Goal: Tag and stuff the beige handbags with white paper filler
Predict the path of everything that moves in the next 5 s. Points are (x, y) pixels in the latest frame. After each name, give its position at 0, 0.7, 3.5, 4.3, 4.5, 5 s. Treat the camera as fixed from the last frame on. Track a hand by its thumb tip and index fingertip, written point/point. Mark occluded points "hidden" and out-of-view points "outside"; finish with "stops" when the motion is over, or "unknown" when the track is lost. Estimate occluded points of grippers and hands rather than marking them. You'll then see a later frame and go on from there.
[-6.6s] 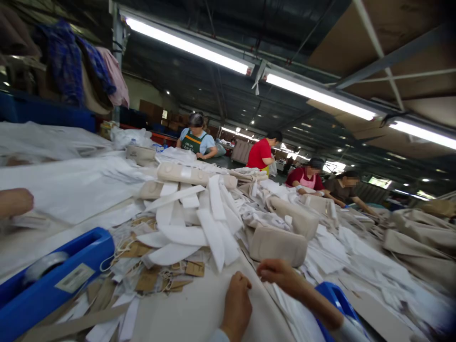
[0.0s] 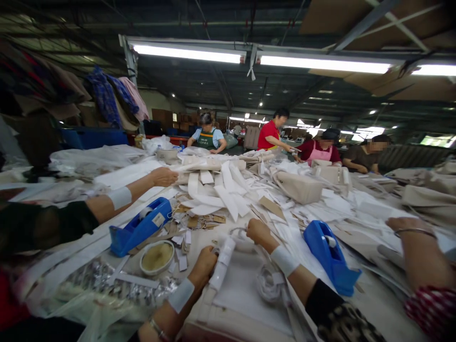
beige handbag with wrapped handles: (241, 299) (232, 276) (236, 281) (239, 288) (239, 290) (247, 286)
left hand: (219, 256)/(223, 255) (241, 223)/(243, 220) (206, 264)/(211, 251) (226, 279)/(218, 260) (226, 278)/(218, 263) (226, 269)/(219, 261)
right hand: (244, 229)/(248, 229) (241, 230)/(240, 231) (278, 260)/(276, 247) (228, 256)/(221, 265) (229, 254)/(222, 263) (230, 255)/(223, 258)

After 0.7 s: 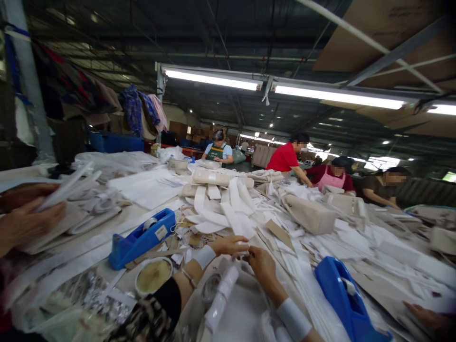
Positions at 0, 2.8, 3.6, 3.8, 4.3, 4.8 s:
beige handbag with wrapped handles: (232, 314) (239, 324) (242, 334) (242, 336) (252, 332) (250, 336)
left hand: (248, 249)/(249, 245) (207, 296)/(213, 279) (228, 318)/(220, 292) (227, 317)/(220, 295) (229, 306)/(221, 293) (228, 305)/(221, 294)
right hand: (246, 257)/(245, 257) (289, 304)/(285, 285) (232, 288)/(222, 299) (232, 286)/(224, 295) (234, 287)/(226, 290) (251, 288)/(248, 298)

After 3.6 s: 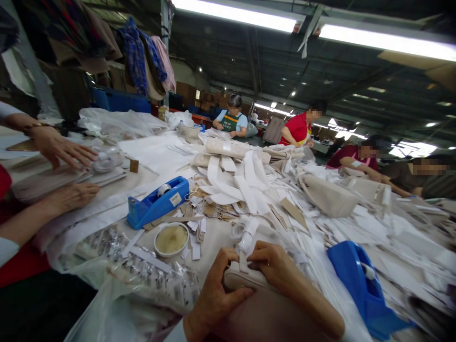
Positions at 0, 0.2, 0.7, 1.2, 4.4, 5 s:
beige handbag with wrapped handles: (267, 309) (266, 310) (277, 308) (274, 310) (286, 304) (282, 309)
left hand: (251, 292)/(242, 265) (251, 290)/(241, 268) (252, 280)/(241, 265) (251, 280)/(242, 267) (252, 285)/(242, 254) (248, 276)/(242, 262)
right hand: (254, 263)/(244, 271) (254, 260)/(244, 267) (257, 263)/(249, 265) (275, 265)/(271, 275) (335, 300)/(332, 301) (323, 320)/(324, 283)

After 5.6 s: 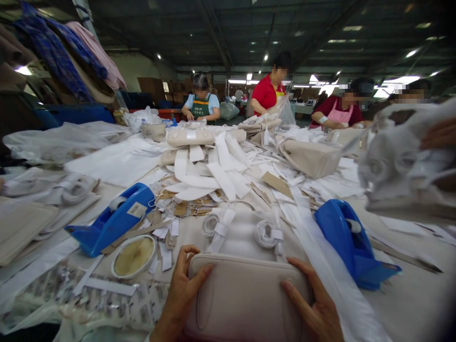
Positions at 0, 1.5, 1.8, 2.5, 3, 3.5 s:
beige handbag with wrapped handles: (246, 294) hidden (231, 247) (228, 282) (227, 278) (233, 279)

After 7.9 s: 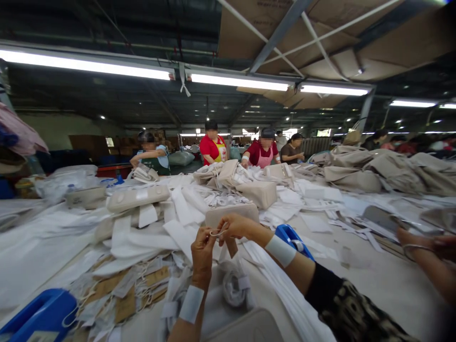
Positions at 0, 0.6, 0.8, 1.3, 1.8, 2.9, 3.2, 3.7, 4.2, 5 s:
brown hang tag with string: (231, 246) (231, 248) (212, 247) (214, 251) (215, 258) (207, 244) (204, 250) (210, 234) (234, 246) (231, 243)
left hand: (218, 233)/(218, 234) (211, 232)/(213, 238) (206, 230)/(208, 237) (200, 230)/(203, 234) (199, 230)/(201, 236) (188, 228)/(189, 229) (190, 228)/(190, 227) (187, 228)/(187, 229) (192, 230)/(189, 226) (196, 231)/(191, 227)
right hand: (221, 240)/(219, 232) (227, 240)/(225, 238) (229, 230)/(223, 230) (220, 256)/(215, 247) (215, 260)/(214, 243) (225, 250)/(220, 253) (208, 262)/(205, 220) (212, 243)/(199, 226) (222, 241)/(214, 232) (217, 233)/(219, 237)

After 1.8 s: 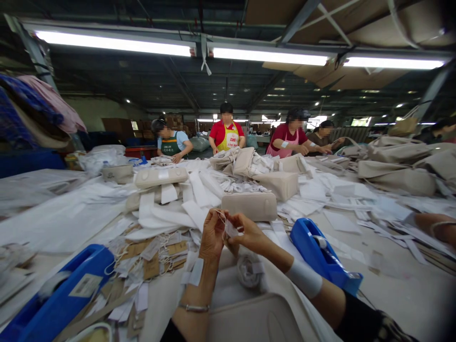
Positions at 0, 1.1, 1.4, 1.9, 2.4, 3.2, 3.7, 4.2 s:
brown hang tag with string: (232, 239) (223, 225) (221, 231) (227, 217) (252, 231) (248, 228) (253, 225) (268, 224)
left hand: (217, 212)/(219, 218) (206, 208)/(207, 209) (208, 208)/(208, 208) (205, 208)/(205, 209) (210, 211)/(207, 207) (213, 212)/(209, 208) (219, 216)/(215, 211) (232, 222)/(232, 219)
right hand: (231, 242)/(230, 226) (241, 234)/(237, 236) (224, 243)/(222, 203) (229, 226)/(217, 208) (240, 225)/(231, 216) (235, 216)/(237, 221) (240, 213)/(246, 221) (251, 212)/(256, 220)

